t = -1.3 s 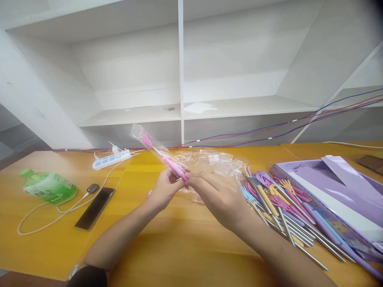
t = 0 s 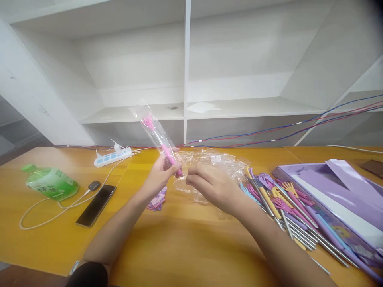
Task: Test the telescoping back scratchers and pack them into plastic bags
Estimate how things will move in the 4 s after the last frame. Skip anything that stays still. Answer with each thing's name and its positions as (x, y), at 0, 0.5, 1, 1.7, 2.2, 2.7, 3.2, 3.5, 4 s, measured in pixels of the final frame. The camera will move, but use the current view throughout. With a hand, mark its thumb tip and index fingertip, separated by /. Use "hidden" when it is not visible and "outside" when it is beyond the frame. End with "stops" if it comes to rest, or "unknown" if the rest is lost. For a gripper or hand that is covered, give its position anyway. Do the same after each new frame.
pink telescoping back scratcher: (162, 147) (175, 147) (173, 147) (177, 146) (173, 145) (173, 147) stops
clear plastic bag: (157, 139) (172, 137) (170, 139) (174, 138) (168, 136) (168, 138) stops
left hand: (183, 162)/(180, 154) (185, 164)/(189, 165) (187, 167)/(185, 166) (191, 181)/(190, 166) (189, 176)/(186, 166) (191, 178)/(188, 167) (191, 179)/(189, 167) (192, 178)/(187, 172) (190, 176)/(189, 170)
right hand: (191, 178)/(188, 185) (189, 177)/(185, 178) (189, 177)/(185, 179) (187, 176)/(187, 176) (187, 172)/(191, 166) (185, 171)/(190, 182) (189, 170)/(191, 183) (191, 167)/(192, 182) (193, 166)/(195, 181)

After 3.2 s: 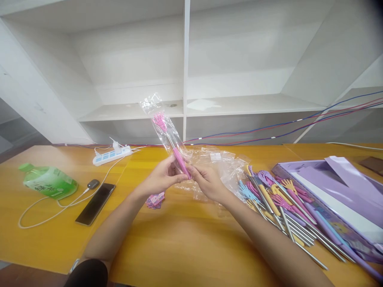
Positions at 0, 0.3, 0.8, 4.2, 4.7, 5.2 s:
pink telescoping back scratcher: (172, 146) (172, 146) (172, 146) (172, 189) (174, 231) (174, 235)
clear plastic bag: (168, 137) (167, 138) (168, 138) (173, 186) (175, 236) (173, 240)
left hand: (190, 177)/(188, 165) (191, 176)/(187, 170) (189, 174)/(188, 168) (176, 165)/(175, 161) (194, 203)/(190, 198) (195, 209)/(196, 198)
right hand: (188, 168)/(190, 181) (191, 165)/(192, 180) (193, 163)/(195, 179) (175, 174)/(176, 173) (200, 208)/(194, 205) (201, 205)/(196, 206)

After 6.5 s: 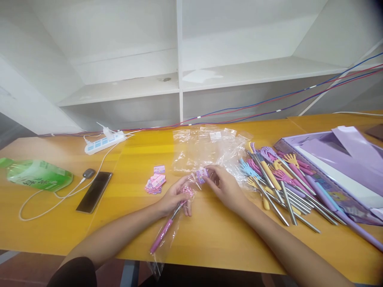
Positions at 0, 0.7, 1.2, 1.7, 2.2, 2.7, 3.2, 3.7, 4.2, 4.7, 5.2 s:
small pink and purple label card: (202, 175) (199, 176) (199, 178) (197, 180) (195, 181) (194, 183) (194, 185) (194, 184) (193, 187) (193, 188) (192, 190)
left hand: (193, 196)/(195, 175) (196, 190)/(197, 181) (195, 194)/(200, 180) (194, 193)/(199, 177) (193, 192)/(198, 178) (194, 193)/(198, 179) (194, 193)/(197, 179) (194, 184)/(197, 183) stops
right hand: (205, 177)/(204, 170) (203, 176)/(201, 170) (203, 178)/(200, 175) (200, 180)/(200, 178) (200, 180)/(200, 179) (200, 181)/(198, 180) (201, 181)/(200, 182) (202, 180)/(200, 181) (200, 184)/(194, 181) (198, 189)/(193, 181) (199, 187)/(192, 186)

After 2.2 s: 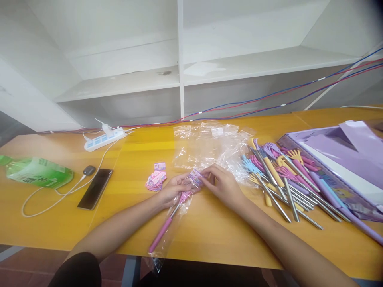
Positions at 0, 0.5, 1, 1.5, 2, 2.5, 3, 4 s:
small pink and purple label card: (196, 178) (195, 179) (194, 182) (195, 180) (194, 183) stops
left hand: (194, 189)/(199, 174) (195, 190)/(199, 176) (195, 190)/(198, 176) (195, 180)/(198, 180) (194, 180)/(198, 180) (194, 180)/(197, 181) stops
right hand: (201, 177)/(201, 176) (201, 178)/(199, 177) (201, 178)/(201, 179) (203, 176)/(201, 178) (201, 181)/(195, 178) (199, 185)/(194, 178) (200, 184)/(193, 182) (199, 190)/(199, 192)

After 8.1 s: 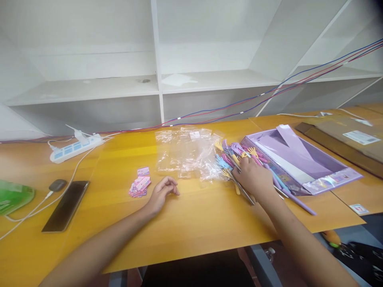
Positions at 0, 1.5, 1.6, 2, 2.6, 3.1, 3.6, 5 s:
yellow telescoping back scratcher: (232, 155) (238, 146) (238, 146) (170, 169) (172, 158) (208, 132) (188, 135) (176, 131)
left hand: (174, 186)/(175, 186) (173, 187)/(176, 187) (174, 187)/(176, 187) (174, 186)/(183, 183) (171, 174)/(169, 186) (162, 157)/(161, 165) (156, 157)/(160, 155) (141, 149)/(145, 145)
right hand: (237, 166)/(243, 165) (239, 159)/(242, 163) (238, 158)/(240, 164) (176, 188)/(175, 194) (167, 155)/(168, 157) (238, 92)/(219, 116) (221, 99)/(206, 119) (207, 111)/(212, 106)

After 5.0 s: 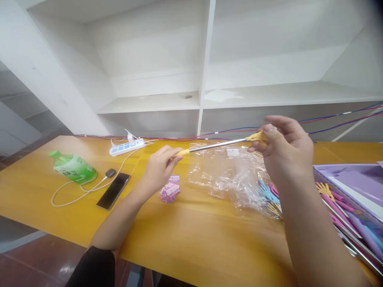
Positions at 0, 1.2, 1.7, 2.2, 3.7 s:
yellow telescoping back scratcher: (218, 144) (209, 158) (206, 158) (209, 163) (194, 169)
left hand: (182, 156)/(185, 152) (168, 151)/(174, 152) (162, 154)/(171, 153) (174, 159)/(183, 161) (168, 161)/(177, 165)
right hand: (260, 128)/(266, 123) (246, 133)/(241, 141) (241, 136)/(236, 143) (234, 139)/(230, 147) (214, 152)/(209, 161)

